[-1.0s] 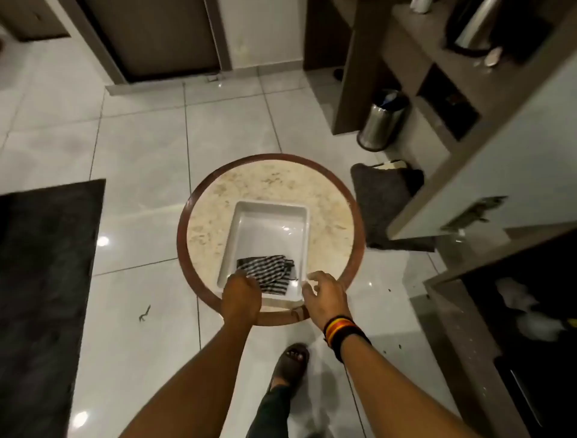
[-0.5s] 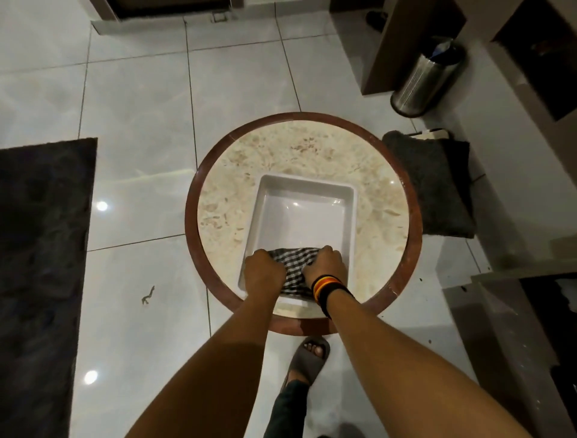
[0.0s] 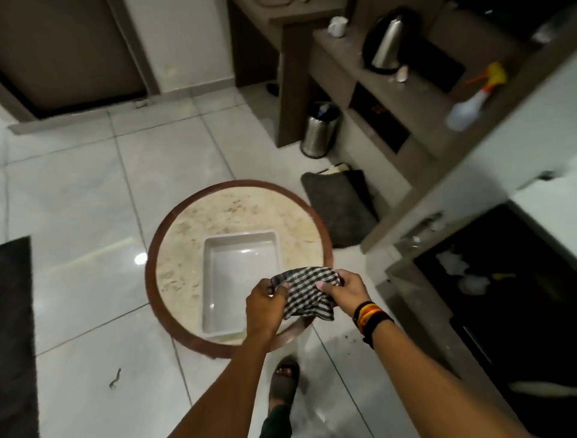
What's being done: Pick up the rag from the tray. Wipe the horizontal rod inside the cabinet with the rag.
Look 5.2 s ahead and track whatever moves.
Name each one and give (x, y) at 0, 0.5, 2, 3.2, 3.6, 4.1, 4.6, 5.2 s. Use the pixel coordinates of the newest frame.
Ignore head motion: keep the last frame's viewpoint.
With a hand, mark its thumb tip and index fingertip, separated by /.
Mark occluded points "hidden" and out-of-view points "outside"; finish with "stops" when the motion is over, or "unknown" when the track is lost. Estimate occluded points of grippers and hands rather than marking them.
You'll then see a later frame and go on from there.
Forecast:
black and white checkered rag: (305, 292) outside hidden hidden hidden hidden hidden hidden
left hand: (286, 284)/(285, 287) outside/(569, 284) unknown
right hand: (318, 285)/(321, 281) outside unknown

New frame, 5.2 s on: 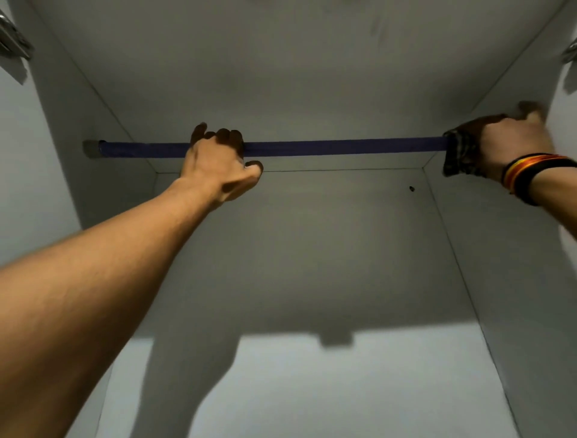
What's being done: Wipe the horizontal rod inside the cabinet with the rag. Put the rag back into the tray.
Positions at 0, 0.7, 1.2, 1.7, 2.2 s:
black and white checkered rag: (465, 150) (303, 202) hidden hidden hidden
left hand: (256, 159)/(239, 153) (272, 199)/(278, 202) outside unknown
right hand: (459, 159)/(466, 149) (298, 201)/(307, 178) unknown

